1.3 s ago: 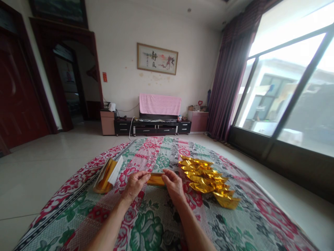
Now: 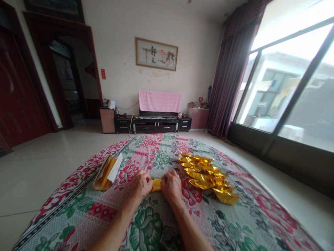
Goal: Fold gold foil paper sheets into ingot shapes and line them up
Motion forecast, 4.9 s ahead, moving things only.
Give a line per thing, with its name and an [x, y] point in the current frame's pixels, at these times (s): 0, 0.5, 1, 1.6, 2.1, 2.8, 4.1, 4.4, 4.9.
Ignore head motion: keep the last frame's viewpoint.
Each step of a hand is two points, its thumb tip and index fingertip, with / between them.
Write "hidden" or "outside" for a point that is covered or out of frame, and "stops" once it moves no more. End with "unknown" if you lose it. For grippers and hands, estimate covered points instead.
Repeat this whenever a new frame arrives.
left hand: [150, 179]/[150, 182] [149, 179]/[150, 179] [150, 180]/[152, 181] [150, 185]/[152, 182] [150, 188]/[152, 182] [149, 188]/[152, 183] [148, 189]/[151, 184] [149, 189]/[151, 183] [149, 191]/[151, 183]
right hand: [166, 180]/[163, 180] [166, 180]/[164, 179] [165, 179]/[162, 181] [160, 186]/[162, 181] [161, 187]/[162, 181] [160, 187]/[162, 181] [159, 187]/[159, 186] [157, 190]/[159, 186] [161, 191]/[161, 184]

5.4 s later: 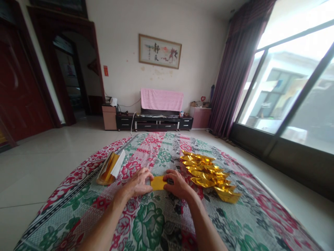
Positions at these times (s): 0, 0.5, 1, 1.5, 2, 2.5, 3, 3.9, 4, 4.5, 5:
left hand: [149, 187]/[153, 181] [152, 188]/[155, 187] [153, 187]/[158, 188] [154, 181]/[159, 183] [153, 176]/[159, 173] [153, 176]/[159, 175] [153, 177]/[157, 176] [152, 177]/[155, 175] [152, 178]/[155, 175] [150, 177]/[154, 175] [151, 177]/[153, 178]
right hand: [166, 187]/[163, 181] [165, 190]/[163, 181] [164, 190]/[163, 181] [164, 188]/[163, 182] [166, 173]/[164, 180] stops

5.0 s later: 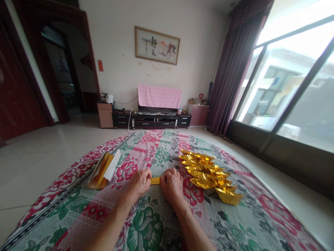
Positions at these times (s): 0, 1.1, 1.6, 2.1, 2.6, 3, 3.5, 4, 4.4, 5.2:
left hand: [147, 179]/[150, 180] [147, 178]/[150, 179] [147, 179]/[151, 181] [153, 181]/[152, 181] [147, 182]/[151, 178] [145, 182]/[151, 178] [147, 178]/[151, 178] [147, 179]/[153, 176] [149, 179]/[153, 173] [150, 179]/[153, 182]

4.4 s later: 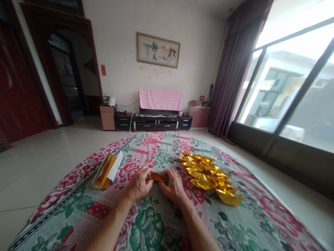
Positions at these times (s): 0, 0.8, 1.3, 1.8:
left hand: [150, 179]/[154, 174] [151, 180]/[155, 182] [153, 182]/[157, 182] [154, 178]/[153, 183]
right hand: [162, 182]/[162, 177] [163, 182]/[162, 183] [162, 184]/[159, 183] [165, 178]/[163, 183]

